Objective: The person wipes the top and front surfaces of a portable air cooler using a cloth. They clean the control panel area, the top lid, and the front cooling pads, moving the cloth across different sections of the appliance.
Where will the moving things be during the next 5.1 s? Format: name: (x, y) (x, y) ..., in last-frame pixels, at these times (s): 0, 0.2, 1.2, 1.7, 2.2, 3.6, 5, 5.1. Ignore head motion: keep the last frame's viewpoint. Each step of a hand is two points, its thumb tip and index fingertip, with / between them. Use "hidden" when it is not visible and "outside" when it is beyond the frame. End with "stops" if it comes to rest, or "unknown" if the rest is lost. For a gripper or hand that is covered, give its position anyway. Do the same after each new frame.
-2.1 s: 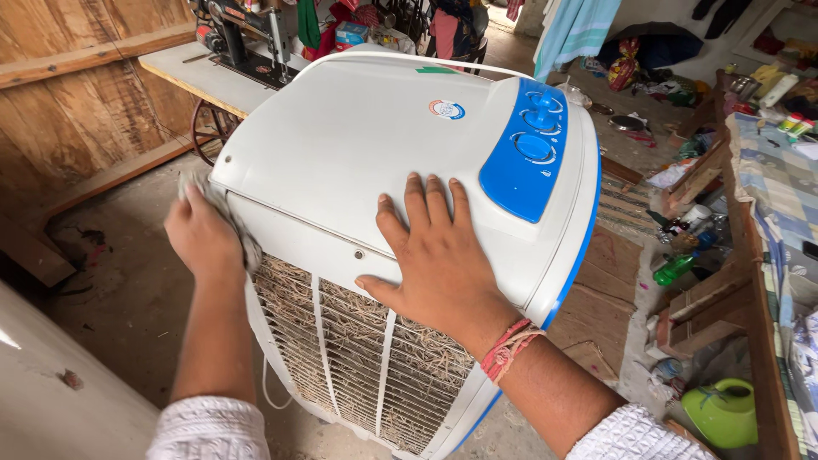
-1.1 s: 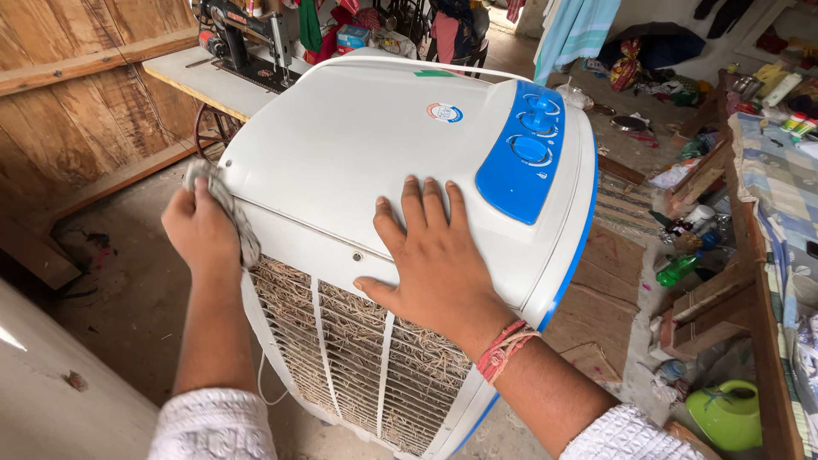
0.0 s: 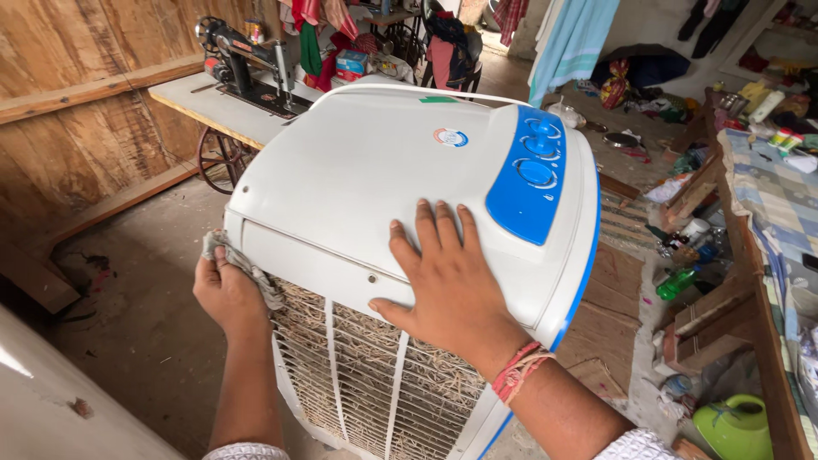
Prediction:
grey cleaning cloth: (245, 268) (230, 281) (248, 299) (265, 311) (262, 321) (280, 359) (271, 346) (274, 353)
left hand: (218, 244)/(225, 233) (197, 279)/(196, 273) (216, 281)/(223, 276) (224, 273)/(218, 261) (230, 305)/(233, 295) (260, 345)/(259, 343) (245, 327)/(241, 317) (247, 335)/(245, 326)
right hand: (375, 304)/(402, 224) (369, 301)/(398, 225) (302, 295)/(263, 217) (304, 297)/(267, 223) (305, 292)/(265, 218) stops

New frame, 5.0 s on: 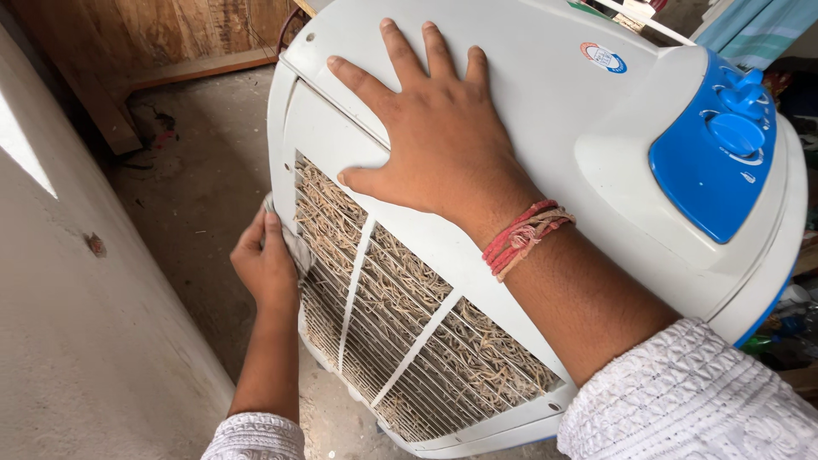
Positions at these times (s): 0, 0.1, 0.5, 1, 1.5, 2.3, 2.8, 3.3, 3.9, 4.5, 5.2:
grey cleaning cloth: (293, 245) (294, 255) (286, 232) (291, 252) (293, 215) (300, 241) (304, 221) (299, 208) (288, 190) (302, 183) (295, 208)
left hand: (270, 213)/(269, 202) (270, 223)/(272, 214) (257, 175)/(276, 170) (267, 217)/(271, 203) (267, 168)/(276, 152) (282, 220)/(287, 214) (287, 198)/(279, 181) (276, 197)/(277, 184) (257, 169)/(257, 143) (285, 159)/(261, 124) (267, 194)/(270, 180)
right hand: (355, 181)/(335, 59) (353, 180)/(333, 58) (351, 180)/(332, 57) (348, 176)/(326, 45) (337, 145)/(324, 46) (357, 153)/(358, 96) (349, 240)/(332, 189) (331, 253)/(322, 198) (314, 258)/(317, 209) (324, 260)/(325, 209) (329, 264)/(326, 215)

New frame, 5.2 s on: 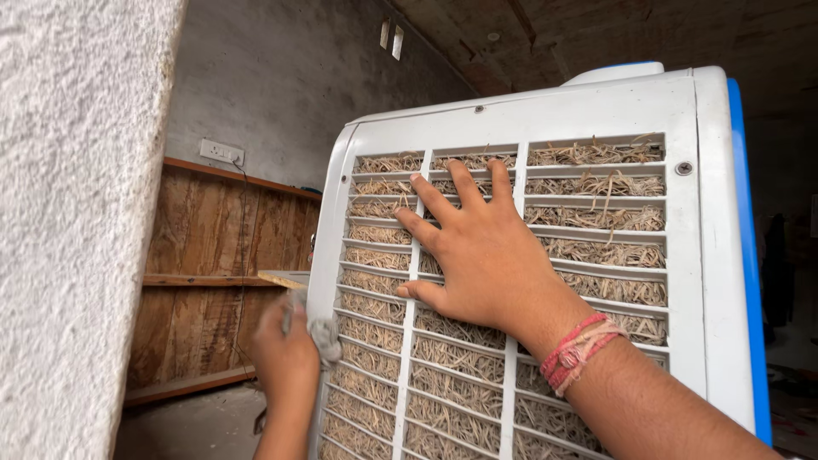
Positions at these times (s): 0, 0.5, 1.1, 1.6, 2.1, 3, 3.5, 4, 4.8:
grey cleaning cloth: (321, 336) (319, 298) (290, 361) (306, 303) (306, 380) (305, 400) (257, 459) (303, 434) (303, 430)
left hand: (293, 303)/(294, 302) (313, 288)/(310, 244) (266, 368)/(281, 328) (323, 281)/(291, 261) (289, 365)/(289, 346) (284, 376)/(297, 387) (292, 332)/(301, 341) (281, 400)/(301, 420) (277, 397)/(291, 409)
right hand: (401, 290)/(399, 207) (392, 286)/(396, 203) (387, 265)/(386, 199) (388, 267)/(388, 201) (381, 293)/(388, 202) (376, 292)/(391, 205) (376, 292)/(395, 212) (372, 296)/(392, 210) (373, 358)/(376, 270)

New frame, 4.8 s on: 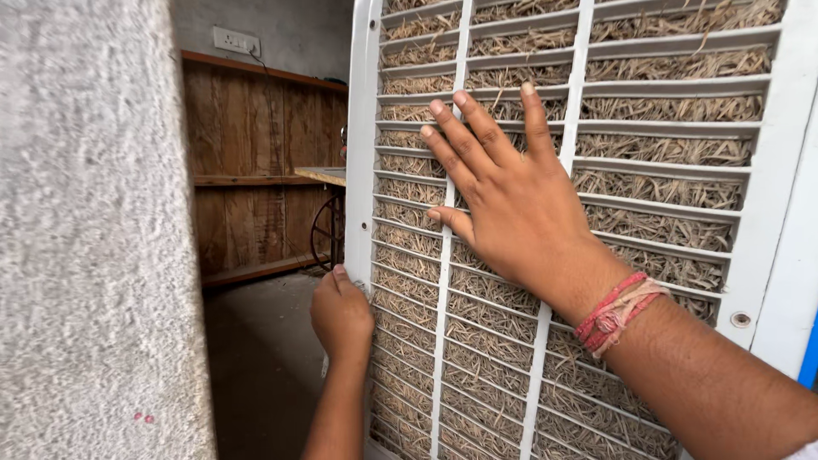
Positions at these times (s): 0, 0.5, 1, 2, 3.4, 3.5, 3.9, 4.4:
grey cleaning cloth: (363, 293) (359, 349) (369, 303) (373, 361) (371, 389) (369, 403) (325, 388) (367, 384)
left hand: (337, 264)/(350, 277) (336, 327)/(349, 343) (344, 276)/(363, 297) (345, 330)/(359, 343) (347, 354)/(354, 361) (345, 369)/(353, 376) (339, 303)/(351, 316) (344, 350)/(352, 366)
right hand: (427, 214)/(426, 127) (421, 218)/(421, 137) (431, 250)/(444, 173) (440, 309)/(451, 232) (444, 309)/(449, 246) (447, 307)/(451, 247) (451, 305)/(451, 250) (453, 302)/(453, 248)

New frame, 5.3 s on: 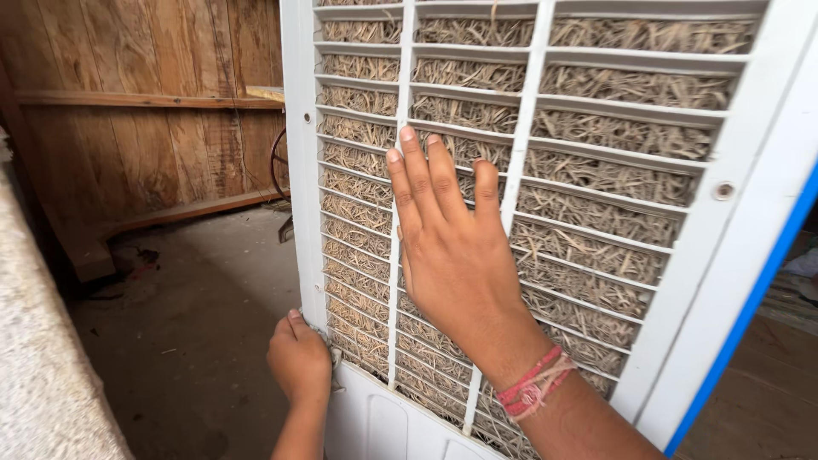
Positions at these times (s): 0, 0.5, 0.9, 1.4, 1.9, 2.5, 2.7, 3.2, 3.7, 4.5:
grey cleaning cloth: (329, 351) (386, 222) (637, 5) outside outside outside outside outside outside outside
left hand: (292, 313)/(304, 323) (344, 199)/(357, 168) outside outside outside outside outside outside outside outside
right hand: (407, 223)/(402, 148) (386, 258)/(398, 131) (605, 65)/outside outside outside outside outside outside unknown

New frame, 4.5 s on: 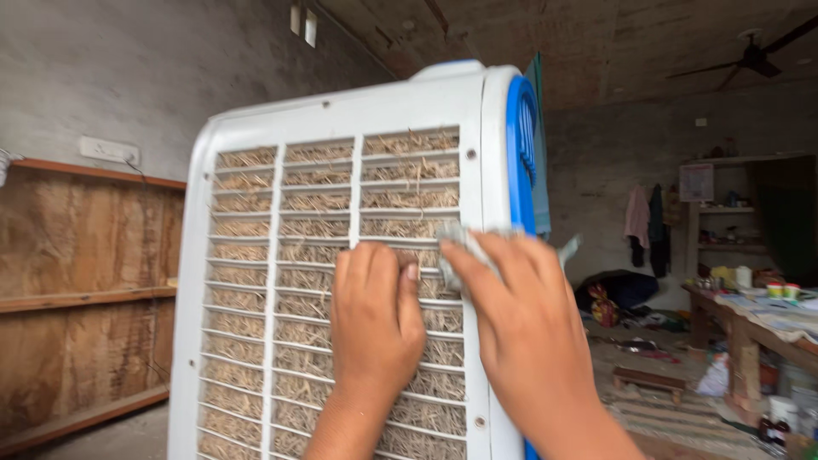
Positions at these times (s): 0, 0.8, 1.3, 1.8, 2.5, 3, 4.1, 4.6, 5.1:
grey cleaning cloth: (468, 253) (460, 267) (454, 238) (466, 312) (445, 365) (433, 320) (428, 388) (419, 350) (414, 447)
left hand: (410, 267)/(405, 269) (405, 270)/(399, 271) (405, 268)/(400, 267) (397, 268)/(400, 265) (383, 308)/(383, 277) (381, 313)/(379, 276) (388, 442)/(384, 397) (376, 455)/(376, 436) (368, 456)/(366, 438)
right hand: (479, 293)/(452, 244) (469, 308)/(443, 258) (465, 275)/(441, 229) (470, 349)/(446, 309) (457, 403)/(423, 359) (447, 350)/(419, 309) (440, 427)/(415, 381) (425, 381)/(406, 339) outside/(394, 446)

